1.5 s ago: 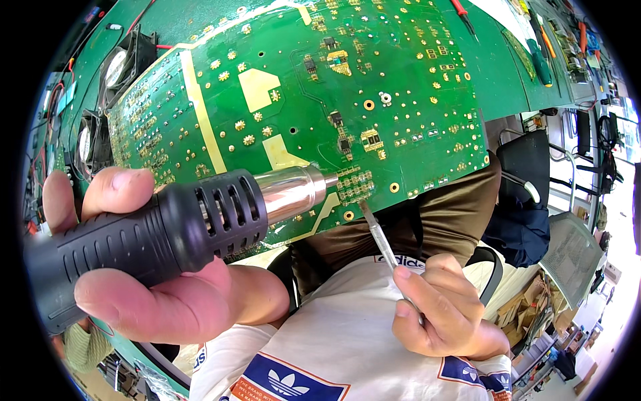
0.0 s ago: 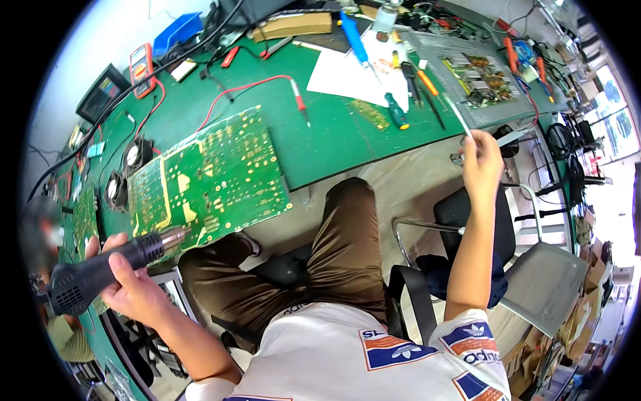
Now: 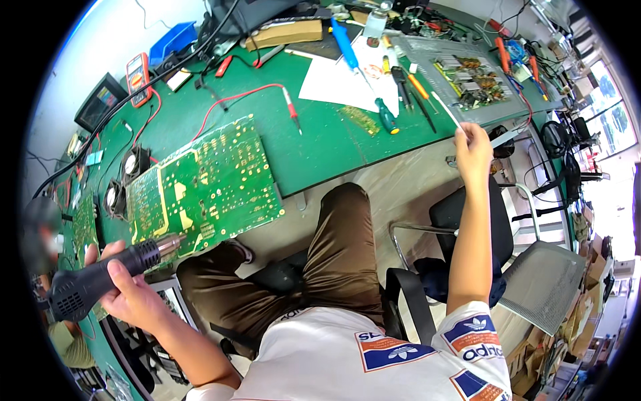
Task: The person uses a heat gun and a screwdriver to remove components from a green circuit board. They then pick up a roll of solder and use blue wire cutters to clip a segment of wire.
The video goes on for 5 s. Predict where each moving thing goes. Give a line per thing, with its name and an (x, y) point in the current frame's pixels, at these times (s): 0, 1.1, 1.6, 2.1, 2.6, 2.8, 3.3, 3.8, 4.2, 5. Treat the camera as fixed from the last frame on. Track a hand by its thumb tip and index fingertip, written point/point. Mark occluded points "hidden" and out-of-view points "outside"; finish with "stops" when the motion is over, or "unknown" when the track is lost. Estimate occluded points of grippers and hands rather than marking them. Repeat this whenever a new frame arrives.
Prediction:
black heat gun: (110, 273) (105, 235) (90, 209) (89, 225) (91, 216) (97, 214) (86, 208) (94, 209) (109, 187) (268, 241)
slim silver metal tweezers: (450, 113) (427, 100) stops
left hand: (111, 257)/(92, 243) (96, 221)/(83, 212) (92, 192)/(77, 177) (96, 208)/(80, 192) (105, 200)/(87, 180) (120, 196)/(97, 180) (103, 191)/(86, 179) (107, 196)/(90, 179) (138, 184)/(118, 166) (261, 268)/(232, 237)
right hand: (461, 130)/(462, 128) (248, 390)/(228, 399) (184, 381)/(179, 350) outside outside outside outside (189, 394)/(181, 386) (233, 270)/(215, 243) (241, 216)/(231, 191)

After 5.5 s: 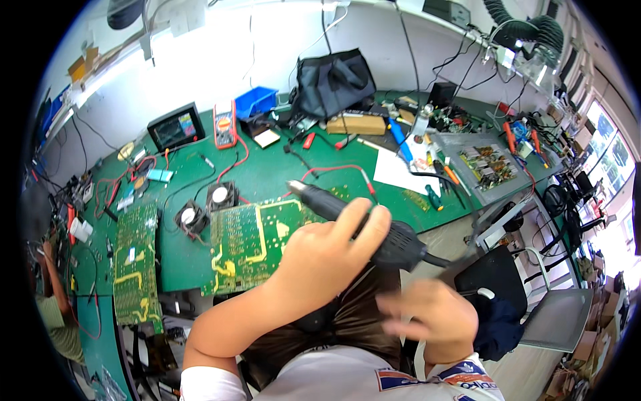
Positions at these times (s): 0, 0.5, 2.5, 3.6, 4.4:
black heat gun: (359, 223) (380, 159) hidden hidden hidden
left hand: (356, 246)/(377, 214) (385, 204)/(405, 180) (166, 266)/(160, 263) (166, 258)/(154, 260) (163, 260)/(153, 261)
right hand: (392, 329)/(387, 305) (384, 233)/(409, 182) unknown

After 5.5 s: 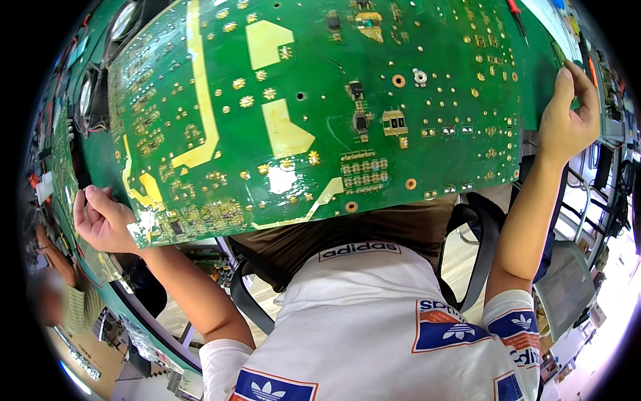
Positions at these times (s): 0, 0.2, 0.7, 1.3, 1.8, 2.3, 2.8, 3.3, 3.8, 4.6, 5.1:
left hand: (91, 185)/(84, 191) (97, 187)/(91, 189) (108, 179)/(102, 176) (107, 176)/(103, 172) (106, 176)/(102, 172) (108, 175)/(105, 171) (106, 179)/(105, 175) (107, 180)/(105, 176) (110, 180)/(107, 177) (104, 213)/(93, 205) (316, 355)/(298, 361)
right hand: (565, 72)/(567, 64) (563, 74)/(566, 68) (552, 73)/(556, 66) (548, 74)/(552, 69) (580, 58)/(580, 54) unknown

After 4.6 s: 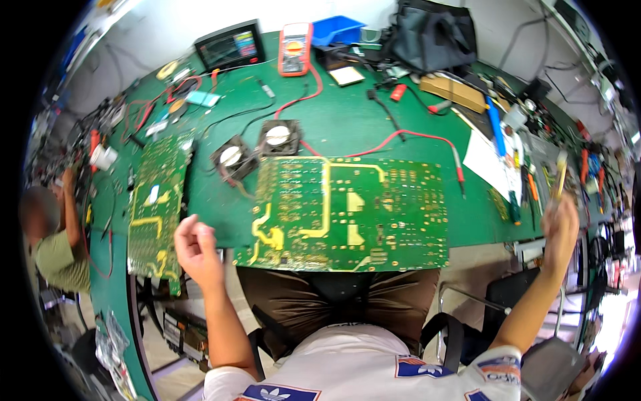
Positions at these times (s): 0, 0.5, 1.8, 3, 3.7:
yellow flux syringe: (558, 185) (362, 342) (424, 317) (375, 269) (382, 264)
small translucent syringe cap: (563, 156) hidden hidden hidden (329, 303)
left hand: (206, 228)/(197, 216) (349, 329)/(348, 314) (375, 326)/(371, 330) unknown
right hand: (561, 203)/(556, 191) (408, 327)/(406, 301) (530, 284)/(479, 314) (496, 231)/(455, 245) (501, 223)/(459, 242)

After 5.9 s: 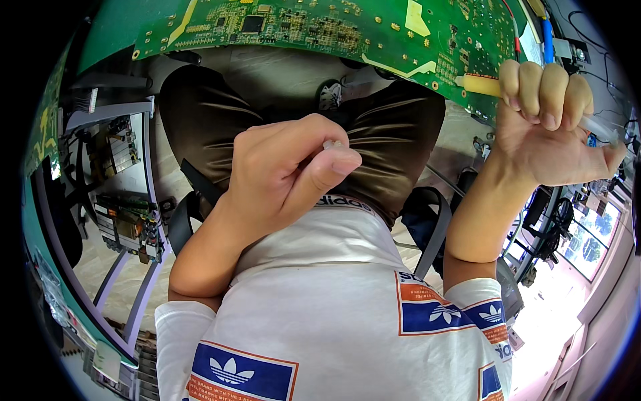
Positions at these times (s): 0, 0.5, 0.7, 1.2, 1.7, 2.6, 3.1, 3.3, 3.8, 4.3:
yellow flux syringe: (531, 95) (530, 94) (531, 97) (507, 128) (514, 173) (490, 177) (501, 177) (494, 169) (580, 138) (555, 70)
small translucent syringe cap: (333, 145) (332, 146) (333, 149) (394, 147) (430, 174) (385, 186) (406, 183) (400, 176) (554, 127) (559, 57)
left hand: (359, 158)/(338, 153) (356, 155)/(338, 155) (355, 152)/(335, 157) (403, 164)/(397, 136) (436, 198)/(431, 171) (395, 194)/(388, 180) (417, 182)/(406, 172) (407, 179)/(406, 171) (200, 101)/(225, 39) unknown
right hand: (620, 156)/(570, 132) (623, 161)/(572, 132) (625, 162)/(574, 136) (580, 144)/(557, 153) (590, 185)/(561, 199) (558, 172)/(519, 202) (555, 173)/(526, 198) (546, 166)/(519, 190) (607, 144)/(591, 126) (549, 72)/(554, 70)

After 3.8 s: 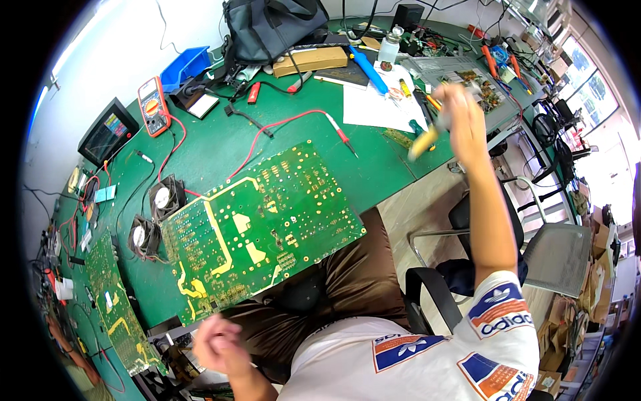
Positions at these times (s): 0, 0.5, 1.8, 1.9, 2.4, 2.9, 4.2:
yellow flux syringe: (438, 126) (409, 70) hidden hidden hidden hidden hidden
small translucent syringe cap: (412, 157) (399, 57) hidden hidden hidden hidden hidden
orange and white solder wick spool: (396, 94) (396, 94) (403, 74) (375, 83) (268, 203) (271, 193) (282, 211)
left hand: (215, 338)/(210, 313) (138, 303)/(136, 293) (162, 290)/(163, 287) (150, 301)/(152, 295) (221, 291)/(216, 267) (230, 279)/(260, 242) (253, 263)/(260, 235)
right hand: (454, 92)/(438, 99) (408, 80)/(410, 71) (418, 69)/(417, 65) (388, 84)/(388, 75) (276, 199)/(258, 168) (281, 180)/(258, 155) (285, 202)/(258, 174)

